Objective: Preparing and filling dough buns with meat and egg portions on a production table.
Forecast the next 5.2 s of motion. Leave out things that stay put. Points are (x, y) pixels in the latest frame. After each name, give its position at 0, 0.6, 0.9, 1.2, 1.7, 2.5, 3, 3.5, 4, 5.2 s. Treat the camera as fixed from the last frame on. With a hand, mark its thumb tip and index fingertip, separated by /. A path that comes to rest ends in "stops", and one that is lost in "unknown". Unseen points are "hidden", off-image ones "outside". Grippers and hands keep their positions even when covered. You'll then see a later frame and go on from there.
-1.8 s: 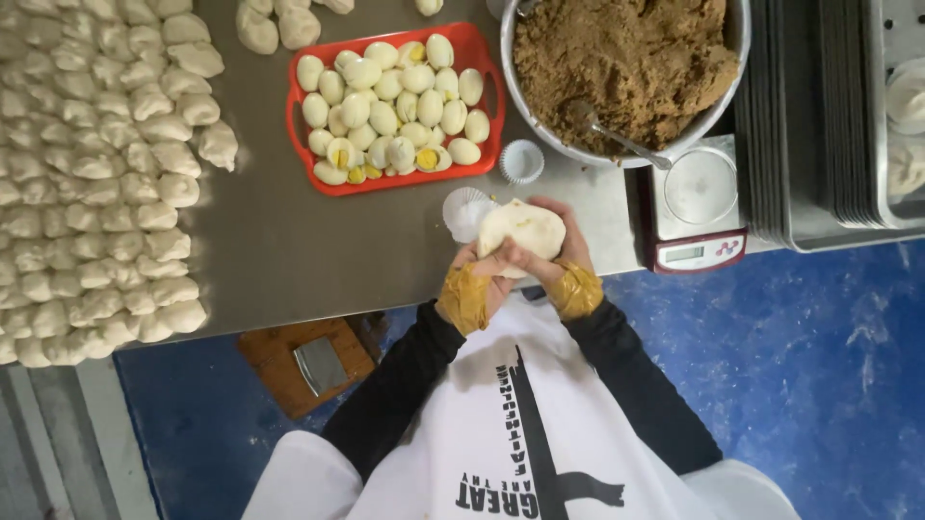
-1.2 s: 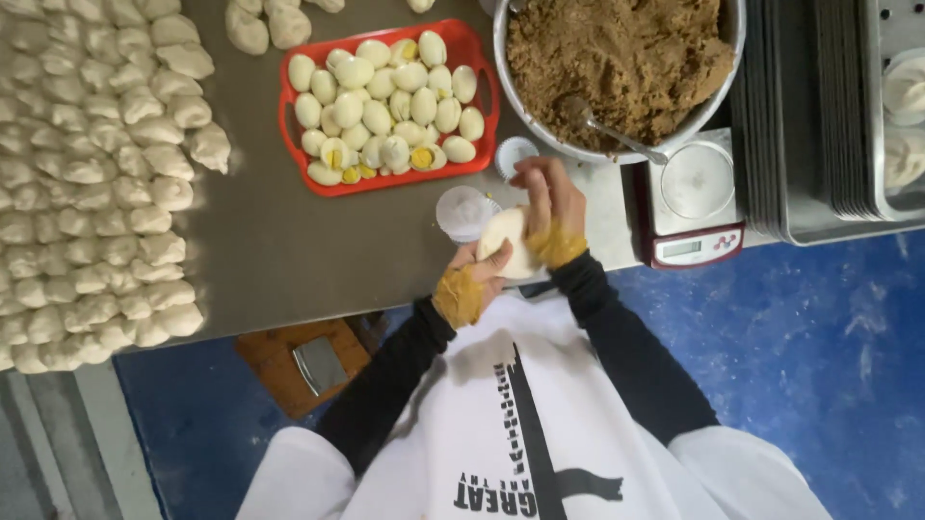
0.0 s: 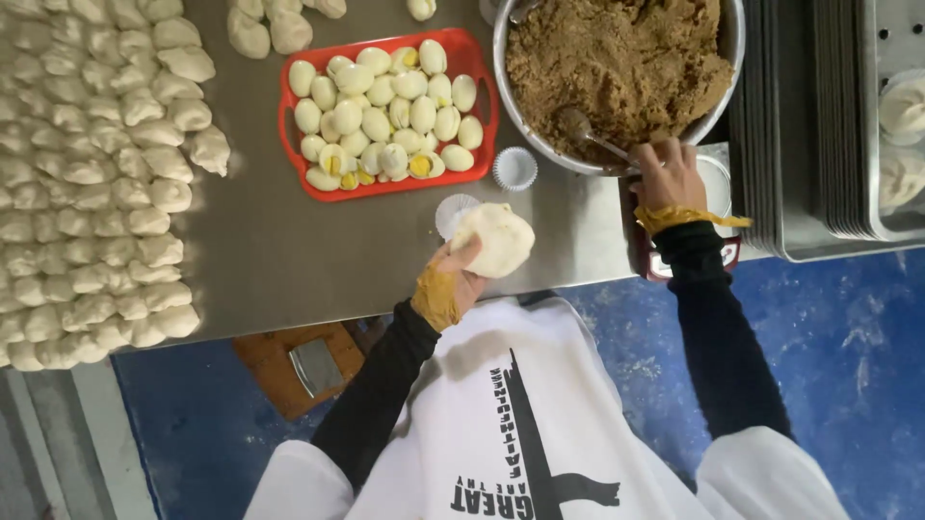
white dough wrapper / bun: (493, 240) (477, 234) (474, 236) (474, 231) (469, 234) (471, 232) (501, 195) (522, 153) (501, 174) (467, 222)
metal spoon: (607, 146) (606, 125) (666, 100) (640, 121) (610, 149) (602, 148) (628, 127) (545, 166) (516, 201) hidden
left hand: (475, 240)/(488, 221) (470, 238)/(473, 220) (469, 241)/(471, 223) (473, 238)/(472, 217) (469, 240)/(467, 219) (470, 244)/(466, 219) (481, 186)/(494, 176) (511, 147)/(516, 128) (501, 179)/(497, 155) (458, 222)/(461, 202)
right hand: (637, 185)/(635, 154) (621, 142)/(606, 119) (696, 137)/(683, 116) (665, 152)/(653, 127) (635, 174)/(624, 153) (644, 166)/(622, 150) (662, 140)/(651, 129) (580, 218)/(566, 182) (535, 240)/(537, 222) (600, 158)/(594, 146)

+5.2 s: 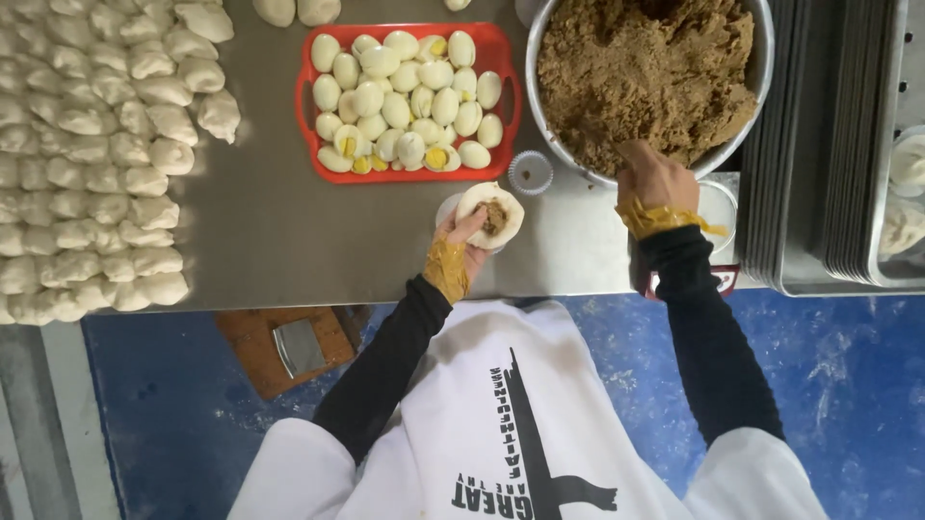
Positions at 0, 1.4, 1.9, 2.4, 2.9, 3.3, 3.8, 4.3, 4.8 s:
white dough wrapper / bun: (488, 217) (466, 216) (487, 205) (499, 207) (464, 214) (470, 212) (473, 213) (491, 220) (499, 230)
stack of white paper cups: (530, 172) (535, 164) (539, 203) (557, 198) (559, 219) (556, 216) stops
left hand: (480, 216)/(484, 195) (458, 216)/(462, 196) (466, 193)/(485, 181) (478, 191)/(496, 182) (443, 205)/(456, 194) (448, 203)/(462, 193) (450, 205)/(463, 196) (470, 211)/(486, 198) (497, 227)/(502, 206)
right hand: (630, 166)/(625, 154) (535, 192)/(533, 175) (555, 213)/(550, 199) (571, 214)/(580, 203) (562, 237)/(564, 219) (558, 220)/(555, 210) (558, 216)/(559, 208) (533, 223)/(538, 209) (528, 230)/(522, 215)

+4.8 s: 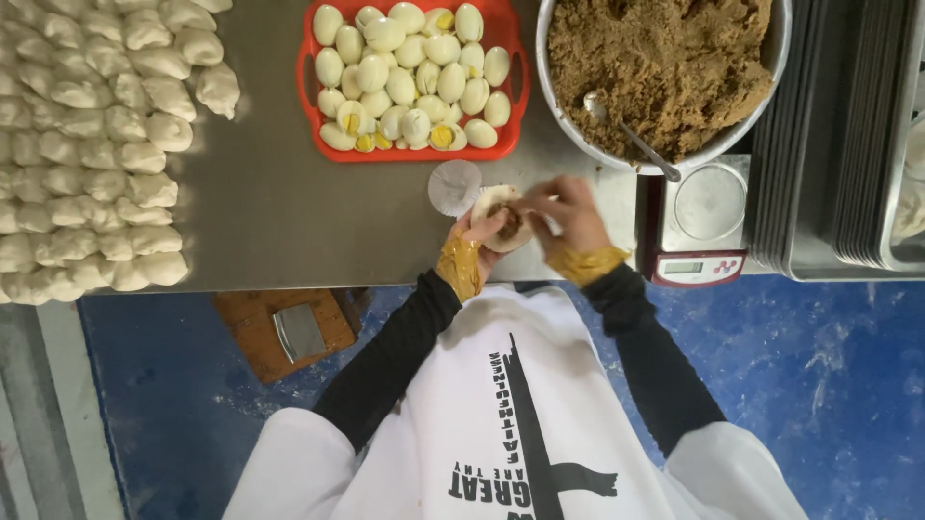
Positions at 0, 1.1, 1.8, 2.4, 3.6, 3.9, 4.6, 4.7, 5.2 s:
white dough wrapper / bun: (502, 218) (494, 219) (488, 216) (533, 165) (485, 222) (487, 229) (470, 233) (467, 243) (430, 254)
metal spoon: (630, 134) hidden (638, 133) (607, 148) (628, 138) (644, 133) stops
left hand: (499, 215)/(504, 194) (490, 218)/(490, 194) (483, 212)/(485, 194) (519, 152)/(533, 139) (478, 220)/(492, 190) (477, 232)/(489, 205) (473, 236)/(476, 211) (464, 237)/(471, 217) (421, 252)/(431, 229)
right hand: (531, 219)/(525, 203) (644, 148)/(633, 133) (659, 131)/(642, 134) (655, 170)/(638, 159) (629, 167)/(635, 139) (514, 237)/(508, 217) (503, 237)/(501, 217) (493, 237)/(489, 210) (468, 124)/(467, 109)

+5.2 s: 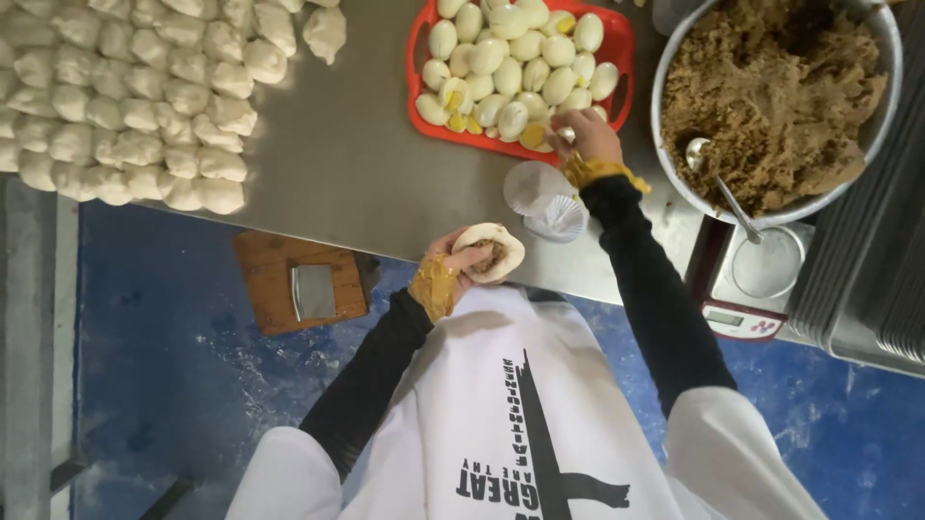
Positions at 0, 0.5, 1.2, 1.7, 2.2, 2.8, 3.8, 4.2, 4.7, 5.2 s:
white dough wrapper / bun: (488, 253) (476, 248) (479, 246) (477, 244) (480, 243) (479, 233) (516, 212) stops
boiled egg piece: hidden hidden hidden (538, 128) (543, 118) (557, 112) (545, 198) (552, 211) (534, 211) (534, 214)
left hand: (482, 249)/(495, 228) (472, 245)/(484, 225) (476, 242)/(487, 223) (476, 240)/(487, 221) (477, 237)/(488, 218) (473, 226)/(486, 210) (503, 188)/(525, 183) (518, 203)/(534, 188) (523, 208)/(536, 188) (514, 197)/(537, 185)
right hand: (551, 134)/(554, 119) (536, 136)/(547, 119) (531, 140)/(528, 120) (538, 131)/(542, 115) (544, 122)/(550, 108) (550, 123)/(555, 112) (531, 204)/(530, 182) (541, 216)/(540, 201) (546, 211)/(542, 193) (544, 234)/(527, 217)

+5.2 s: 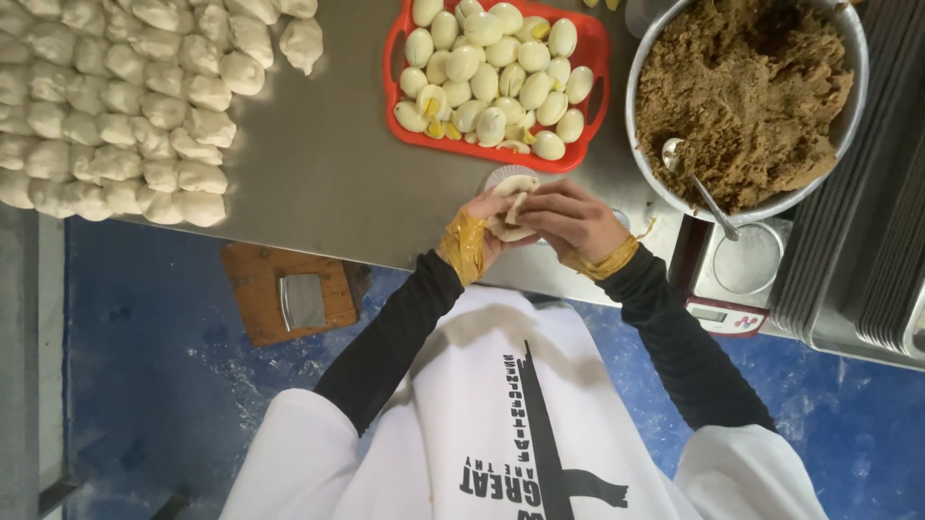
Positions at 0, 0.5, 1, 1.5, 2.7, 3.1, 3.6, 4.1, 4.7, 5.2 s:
white dough wrapper / bun: (513, 208) (523, 218) (541, 224) (543, 228) (553, 210) (553, 218) (553, 223) (553, 217) (549, 222) (572, 220)
boiled egg piece: (526, 214) (526, 218) (540, 220) (544, 227) hidden hidden hidden hidden hidden hidden
left hand: (506, 198)/(528, 185) (519, 223)/(530, 195) (543, 235)/(549, 207) (546, 241)/(553, 203) (552, 216)/(550, 181) (547, 226)/(554, 190) (544, 202)/(567, 185) (524, 186)/(564, 191) (537, 163)/(567, 210) (539, 190)/(570, 195)
right hand: (537, 232)/(520, 216) (573, 217)/(576, 196) (569, 243)/(576, 227) (570, 238)/(572, 224) (576, 240)/(585, 222) (573, 239)/(588, 228) (564, 239)/(577, 223) (571, 234)/(582, 224) (560, 240)/(570, 223) (603, 227)/(615, 219)

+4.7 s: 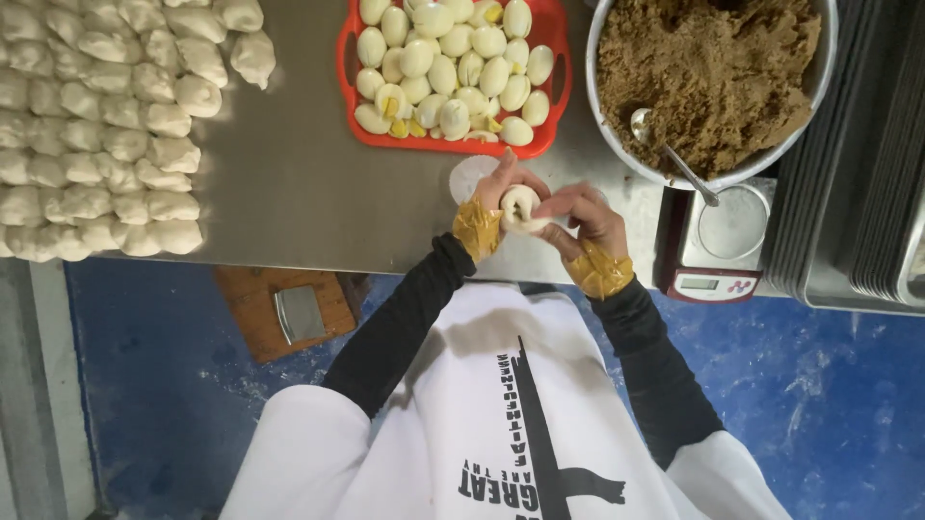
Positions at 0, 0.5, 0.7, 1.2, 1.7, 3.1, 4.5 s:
white dough wrapper / bun: (522, 209) (540, 205) (524, 204) (524, 219) (523, 233) hidden (525, 217)
left hand: (504, 151)/(541, 195) (502, 178)/(537, 180) (484, 158)/(537, 184) (507, 154)/(543, 202) (521, 174)/(542, 211) (533, 260)/(529, 239) (483, 190)/(527, 187)
right hand: (534, 226)/(541, 208) (572, 208)/(582, 199) (544, 223)/(553, 207) (536, 239)/(538, 222) (525, 233)/(535, 224) (533, 262)/(514, 260) (528, 240)/(540, 204)

